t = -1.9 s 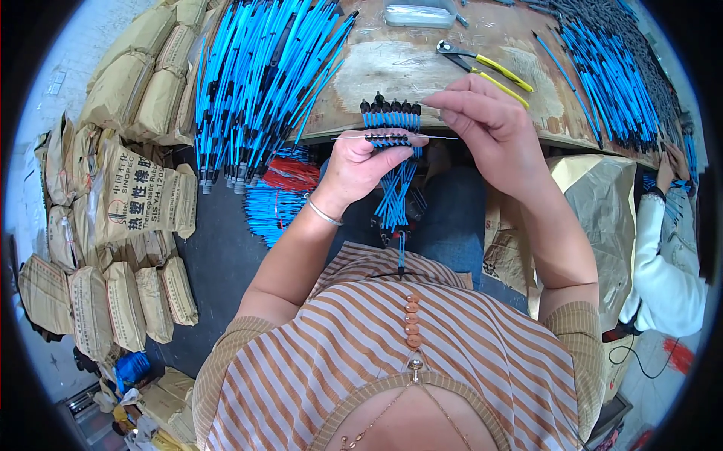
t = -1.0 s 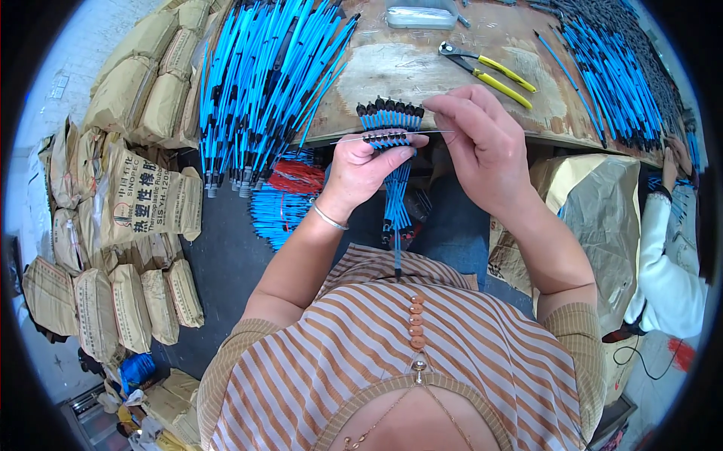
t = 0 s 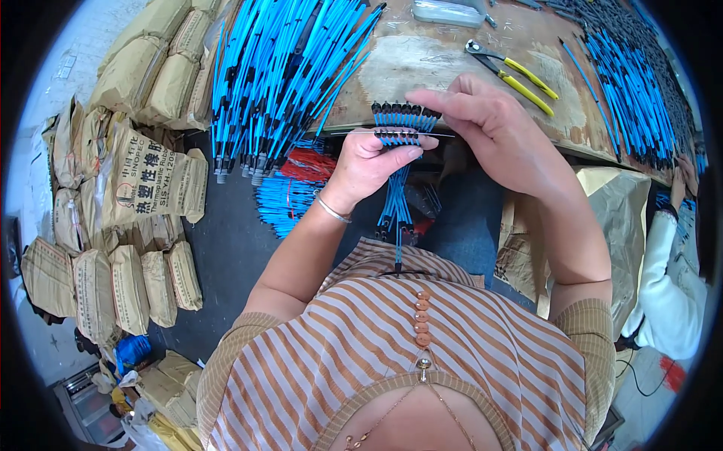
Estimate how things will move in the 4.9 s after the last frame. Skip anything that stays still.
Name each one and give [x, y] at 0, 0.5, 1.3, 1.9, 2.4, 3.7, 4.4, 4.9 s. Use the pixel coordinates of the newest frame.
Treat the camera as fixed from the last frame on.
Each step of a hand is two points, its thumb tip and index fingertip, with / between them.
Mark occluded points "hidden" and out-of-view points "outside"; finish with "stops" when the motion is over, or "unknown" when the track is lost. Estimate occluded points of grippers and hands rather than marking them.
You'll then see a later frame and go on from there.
bundle of blue and black umbrella ribs threaded with wires: [400, 156] [404, 158] [412, 167] [414, 155] [412, 143] [422, 176] stops
left hand: [416, 150]/[426, 136] [416, 153]/[425, 141] [420, 159]/[432, 150] [420, 148]/[431, 134] [423, 133]/[430, 120] [434, 218]/[452, 196] [418, 213]/[436, 189] [418, 210]/[434, 189]
right hand: [455, 119]/[415, 97] [433, 125]/[407, 98] [434, 128]/[417, 110] [460, 104]/[450, 83] [469, 113]/[465, 104] outside [478, 29]/[471, 20] [493, 121]/[483, 109]

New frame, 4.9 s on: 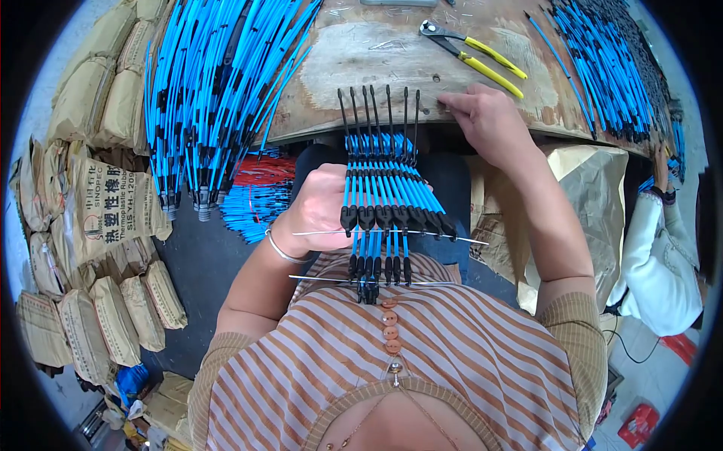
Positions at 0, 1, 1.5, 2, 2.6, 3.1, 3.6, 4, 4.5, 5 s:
bundle of blue and black umbrella ribs threaded with wires: [382, 183] [374, 173] [373, 175] [383, 178] [379, 172] [377, 170] [372, 165] stops
left hand: [378, 224]/[394, 199] [375, 224]/[390, 195] [378, 218]/[387, 193] [373, 223]/[386, 197] [375, 216]/[387, 194] [376, 207]/[384, 188] [373, 203]/[381, 185] [372, 203]/[380, 185] [373, 202]/[379, 185] [375, 197]/[378, 183]
right hand: [455, 108]/[443, 95] [426, 85]/[422, 78] [417, 87]/[391, 76] [449, 89]/[428, 83] [441, 84]/[423, 79] [437, 80]/[422, 77] [419, 78]/[405, 73] [412, 77]/[392, 73] [426, 82]/[409, 79] [420, 78]/[403, 73]

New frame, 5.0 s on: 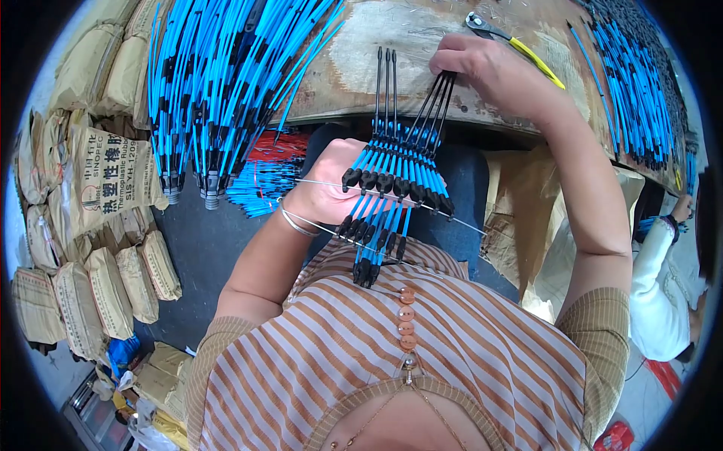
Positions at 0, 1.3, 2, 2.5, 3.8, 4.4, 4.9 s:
bundle of blue and black umbrella ribs threaded with wires: [398, 159] [392, 169] [400, 200] [410, 186] [413, 196] [423, 187] [423, 188]
left hand: [403, 196]/[408, 181] [397, 212]/[407, 198] [417, 221]/[424, 211] [426, 199]/[431, 176] [386, 162]/[394, 138] outside [483, 8]/outside
right hand: [461, 73]/[444, 64] [433, 77]/[390, 69] [412, 209]/[389, 191] [399, 188]/[423, 154] [391, 187]/[414, 164] [404, 175]/[423, 161] [408, 180]/[425, 161]

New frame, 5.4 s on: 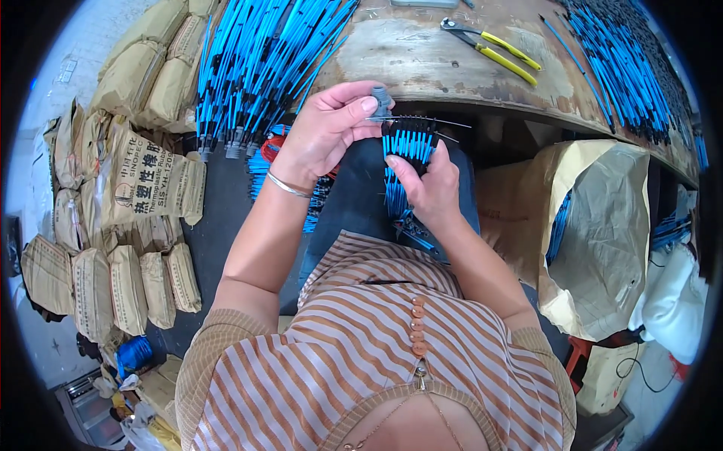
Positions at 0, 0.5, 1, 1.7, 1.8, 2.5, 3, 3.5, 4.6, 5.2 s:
bundle of blue and black umbrella ribs threaded with wires: [407, 163] [401, 160] [394, 164] [384, 165] [383, 165] [374, 165] [373, 166] [370, 172] [370, 176] [382, 168]
gray plastic umbrella runner: [381, 103] [369, 103] [364, 106] [351, 116] [346, 115] [340, 115] [343, 114] [339, 123] [340, 132] [359, 116]
left hand: [366, 100]/[380, 86] [360, 115]/[368, 88] [375, 132]/[359, 89] [353, 138]/[345, 100] [351, 137]/[345, 101] [345, 137]/[341, 101] [343, 135]/[344, 98] [336, 142]/[339, 102] [338, 153]/[346, 115] [353, 129]/[358, 98]
right hand: [393, 159]/[410, 140] [383, 156]/[403, 140] [374, 160]/[400, 140] [373, 154]/[389, 136] [373, 152]/[387, 135] [359, 144]/[380, 130] [360, 150]/[379, 133] [362, 156]/[369, 145] [360, 155]/[372, 156] [371, 146]/[369, 145]

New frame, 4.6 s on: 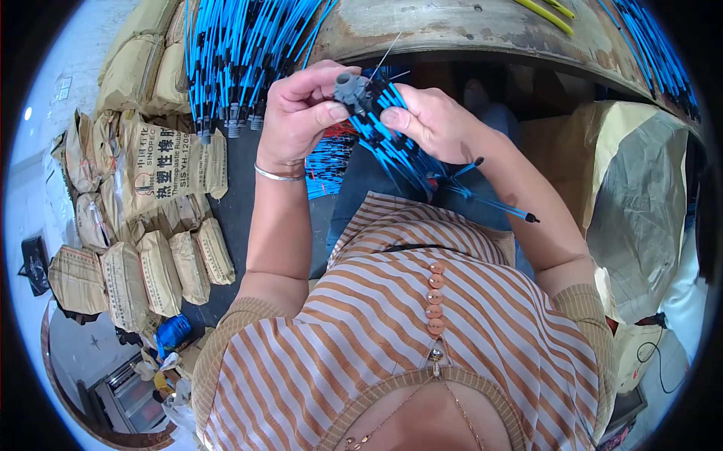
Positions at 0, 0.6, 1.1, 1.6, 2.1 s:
bundle of blue and black umbrella ribs threaded with wires: [392, 135] [405, 126] [399, 123] [400, 137] [385, 137]
gray plastic umbrella runner: [350, 89] [372, 68] [370, 53] [353, 74] [335, 77]
left hand: [350, 113]/[355, 68] [366, 83]/[369, 48] [381, 71]/[358, 50] [360, 91]/[339, 62] [357, 89]/[340, 64]
right hand: [378, 113]/[393, 112] [390, 102]/[388, 100] [388, 94]/[398, 86] [384, 109]/[404, 105] [370, 109]/[391, 109]

